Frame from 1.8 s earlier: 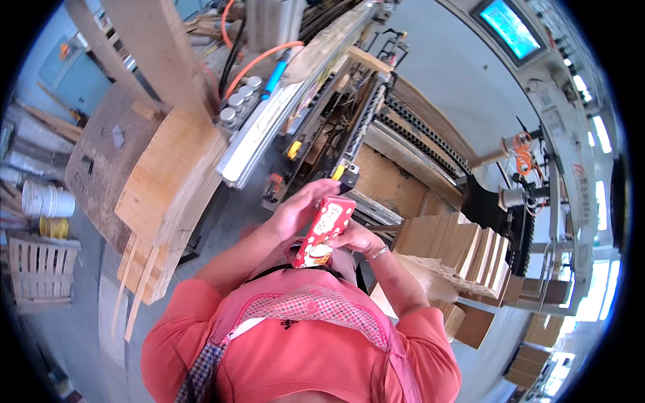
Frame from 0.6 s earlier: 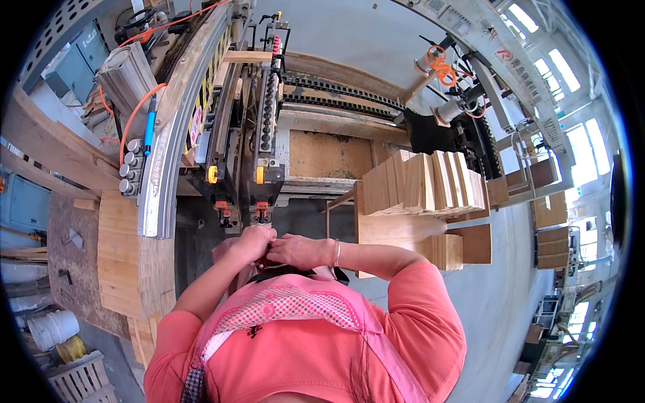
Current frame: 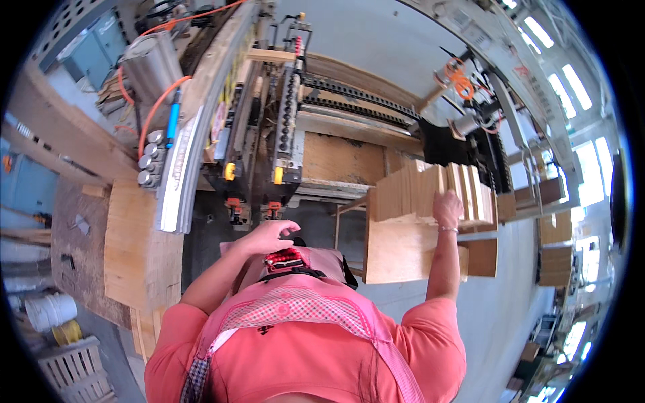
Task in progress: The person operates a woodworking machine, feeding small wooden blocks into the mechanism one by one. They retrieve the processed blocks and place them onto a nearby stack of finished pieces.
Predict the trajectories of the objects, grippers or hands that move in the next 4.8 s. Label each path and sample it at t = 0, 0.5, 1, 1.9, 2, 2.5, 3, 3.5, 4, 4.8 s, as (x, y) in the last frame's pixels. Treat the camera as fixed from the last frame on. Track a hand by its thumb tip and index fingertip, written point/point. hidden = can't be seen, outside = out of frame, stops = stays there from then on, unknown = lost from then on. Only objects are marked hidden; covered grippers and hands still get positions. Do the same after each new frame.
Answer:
small wooden block: (271, 55) (271, 55) (271, 55) (265, 57) (267, 54) (320, 65) (285, 93) (276, 113) (282, 137) (286, 146)
small wooden block: (440, 187) (393, 136) (273, 54) (265, 58) (269, 55) (334, 75) (300, 102) (289, 121) (273, 61) (261, 63)
left hand: (290, 245)/(296, 229) (289, 224)/(290, 212) (286, 174)/(285, 168) (289, 164)/(286, 158) (290, 165)/(286, 158) (304, 161)/(301, 150) (292, 111)/(275, 105) (289, 119)/(275, 114) (285, 139)/(287, 141) (299, 156)/(291, 147)
right hand: (437, 192)/(447, 198) (402, 150)/(407, 139) (287, 62)/(289, 52) (279, 63)/(279, 60) (285, 61)/(285, 56) (335, 91)/(319, 82) (307, 118)/(294, 110) (295, 136)/(289, 127) (284, 70)/(287, 61) (267, 71)/(271, 62)

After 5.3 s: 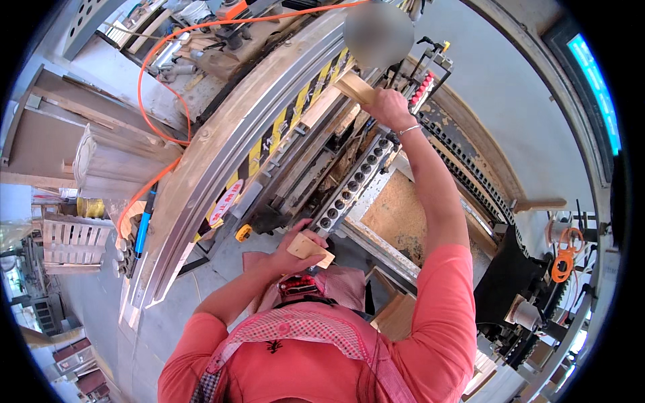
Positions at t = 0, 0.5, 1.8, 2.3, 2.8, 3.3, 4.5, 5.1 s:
left hand: (323, 260)/(321, 246) (321, 259)/(318, 236) (302, 256)/(297, 246) stops

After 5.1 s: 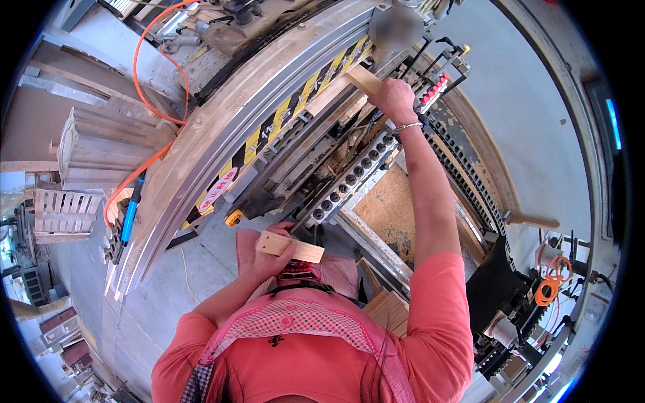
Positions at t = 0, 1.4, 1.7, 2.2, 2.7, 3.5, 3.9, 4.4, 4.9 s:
small wooden block: (290, 247) (294, 236) (292, 231) (284, 236) stops
left hand: (295, 245)/(289, 235) (288, 222)/(294, 217) (293, 228)/(301, 219) (291, 240)/(291, 234) stops
right hand: (371, 99)/(387, 93) (376, 96)/(388, 90) (379, 97)/(392, 91) (375, 98)/(388, 92) (375, 97)/(383, 94) (376, 97)/(383, 94) (384, 95)/(390, 91) stops

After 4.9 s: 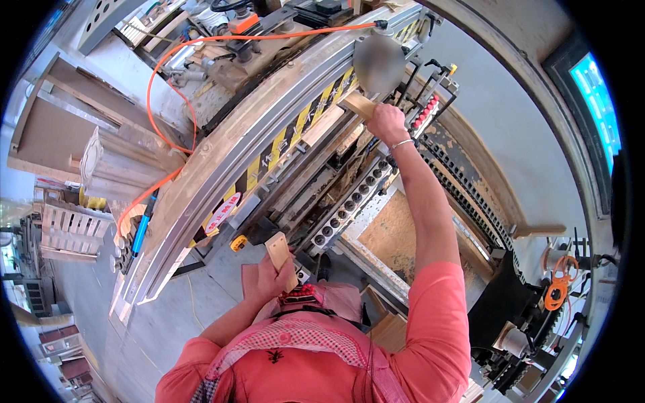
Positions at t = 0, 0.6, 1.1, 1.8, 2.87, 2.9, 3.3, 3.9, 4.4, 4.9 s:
small wooden block: (281, 260) (263, 262) (166, 300) (156, 250) hidden hidden hidden hidden hidden hidden
small wooden block: (363, 107) (355, 109) (365, 113) (357, 123) (357, 123) (357, 123) (357, 123) (357, 123) (357, 123) (367, 111)
small wooden block: hidden hidden hidden hidden hidden hidden (426, 381) (436, 363) (375, 115) (375, 106)
left hand: (290, 261)/(290, 255) (272, 264)/(273, 257) (158, 300)/(161, 297) (151, 248)/(153, 247) (148, 250)/(149, 247) (148, 252)/(148, 250) (166, 291)/(165, 286) (211, 280)/(210, 272) (264, 270)/(266, 263) (280, 255)/(282, 248)
right hand: (375, 120)/(378, 117) (372, 118)/(384, 114) (379, 113)/(392, 102) (393, 236)/(401, 228) (371, 290)/(381, 285) (370, 293)/(380, 287) (424, 370)/(431, 378) (420, 372)/(431, 378) (397, 141)/(406, 136) (382, 126)/(390, 116)

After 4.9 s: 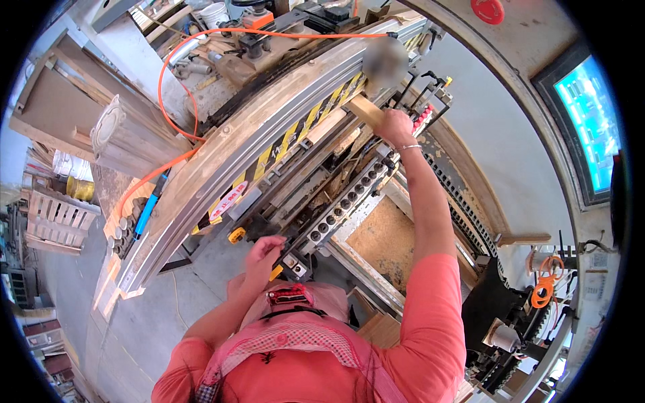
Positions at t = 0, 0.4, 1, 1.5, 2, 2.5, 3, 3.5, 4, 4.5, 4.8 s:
small wooden block: (366, 114) (330, 196) (294, 239) (295, 238) (296, 237) (295, 237) (295, 237) (294, 234) (291, 235) (285, 233) (293, 233)
small wooden block: (372, 111) (341, 188) (369, 114) (366, 116) (367, 112) (362, 112) (362, 113) (362, 112) (363, 111) (367, 112) (369, 112)
left hand: (278, 249)/(280, 242) (339, 210)/(340, 192) (305, 249)/(304, 233) (304, 249)/(304, 233) (307, 248)/(307, 231) (305, 249)/(305, 231) (306, 248)/(305, 232) (306, 246)/(306, 230) (304, 243)/(307, 230) (297, 238)/(304, 229) (301, 235)/(307, 233)
right hand: (378, 129)/(386, 120) (355, 216)/(361, 199) (376, 133)/(386, 125) (373, 132)/(385, 126) (372, 128)/(382, 123) (364, 126)/(378, 120) (368, 126)/(377, 120) (367, 123)/(377, 120) (368, 124)/(378, 118) stops

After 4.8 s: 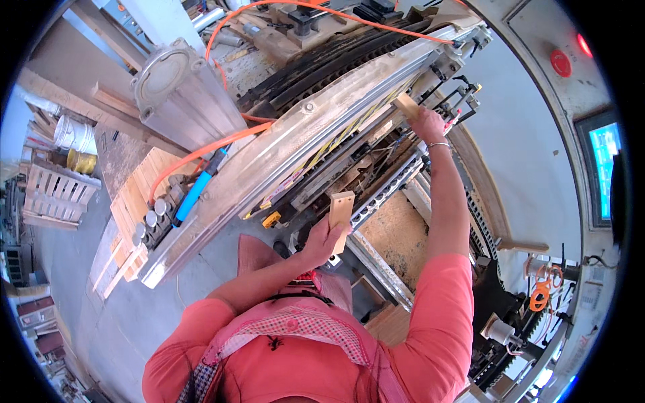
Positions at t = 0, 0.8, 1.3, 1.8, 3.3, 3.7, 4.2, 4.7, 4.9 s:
small wooden block: (340, 222) (336, 221) (332, 221) (330, 220) (330, 223) (332, 222) (344, 217) (228, 297) (142, 284)
small wooden block: (408, 108) (406, 108) (404, 106) (403, 106) (399, 109) (398, 109) (404, 109) (409, 111) (418, 120)
left hand: (341, 224)/(345, 222) (341, 226)/(339, 220) (337, 224)/(336, 218) (337, 223)/(336, 215) (337, 225)/(336, 218) (338, 225)/(336, 218) (349, 229)/(339, 223) (235, 302)/(221, 298) (138, 285)/(137, 279)
right hand: (409, 121)/(420, 115) (409, 120)/(418, 115) (405, 119)/(415, 114) (403, 120)/(414, 113) (407, 123)/(410, 120) (405, 123)/(409, 120) (405, 121)/(412, 117) (408, 117)/(420, 105) (414, 142)/(426, 133)

